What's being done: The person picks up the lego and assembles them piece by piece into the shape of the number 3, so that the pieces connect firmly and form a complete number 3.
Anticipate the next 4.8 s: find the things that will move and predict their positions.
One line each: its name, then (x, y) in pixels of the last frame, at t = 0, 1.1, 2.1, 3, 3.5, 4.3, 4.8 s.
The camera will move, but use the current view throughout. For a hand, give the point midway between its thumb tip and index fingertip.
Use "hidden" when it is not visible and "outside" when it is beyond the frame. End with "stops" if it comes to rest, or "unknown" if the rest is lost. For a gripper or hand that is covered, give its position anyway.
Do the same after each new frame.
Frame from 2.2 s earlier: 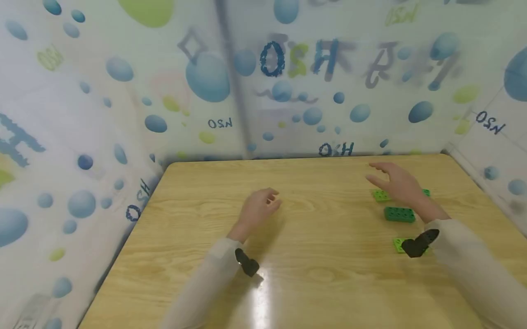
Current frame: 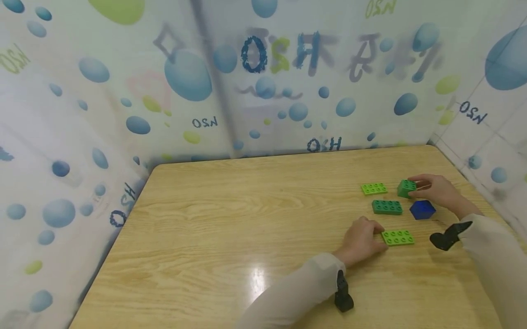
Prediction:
small green square brick: (407, 188) (410, 208) (409, 231) stops
right hand: (403, 186) (406, 207) (407, 231) (406, 230) (407, 227) (403, 203) (393, 198)

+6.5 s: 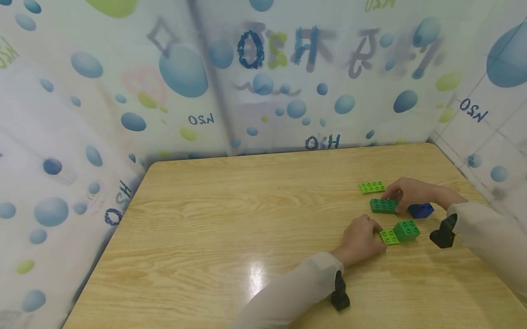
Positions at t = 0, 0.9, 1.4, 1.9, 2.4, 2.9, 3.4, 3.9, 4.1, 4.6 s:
long dark green brick: (385, 206) (388, 202) (394, 209) (401, 216) (404, 221) stops
right hand: (384, 207) (387, 202) (393, 208) (402, 215) (406, 220) stops

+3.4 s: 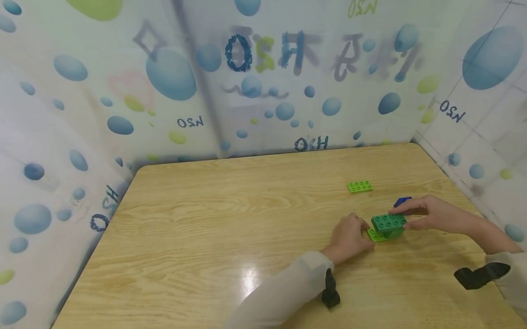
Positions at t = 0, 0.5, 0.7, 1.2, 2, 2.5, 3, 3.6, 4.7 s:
right hand: (393, 221) (393, 221) (392, 221) (393, 218) (392, 220) (393, 221) (393, 221) (395, 220) (412, 193)

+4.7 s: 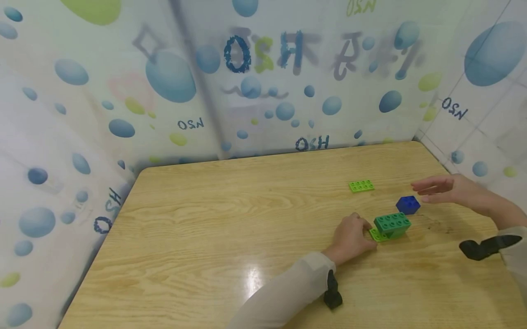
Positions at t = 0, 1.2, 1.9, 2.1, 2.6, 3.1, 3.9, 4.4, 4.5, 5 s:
right hand: (414, 192) (407, 201) (405, 203) (405, 203) (407, 200) (408, 198) (409, 203) (406, 209) stops

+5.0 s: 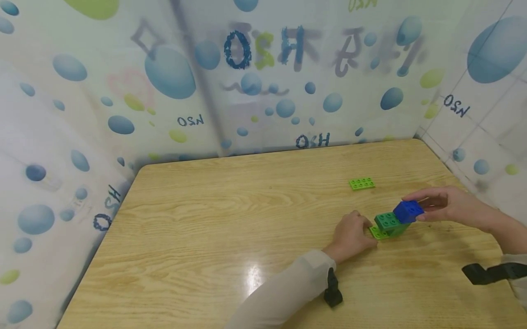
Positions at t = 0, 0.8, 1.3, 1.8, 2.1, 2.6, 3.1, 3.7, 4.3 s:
right hand: (406, 209) (403, 209) (402, 210) (403, 211) (402, 211) (403, 211) (410, 195) (397, 186) (384, 184)

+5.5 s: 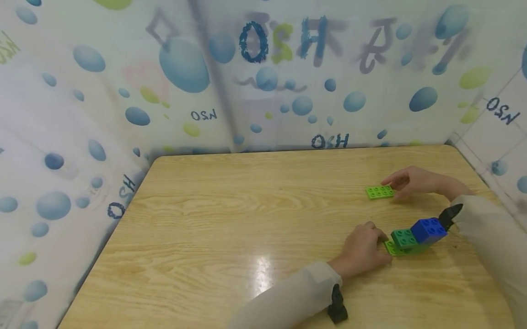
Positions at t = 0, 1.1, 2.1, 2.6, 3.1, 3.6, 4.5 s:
flat lime green plate: (380, 192) (380, 192) (392, 191) (400, 190) (406, 191) (412, 191) (419, 207)
right hand: (384, 191) (383, 192) (395, 191) (405, 189) (412, 190) (421, 192) (425, 206)

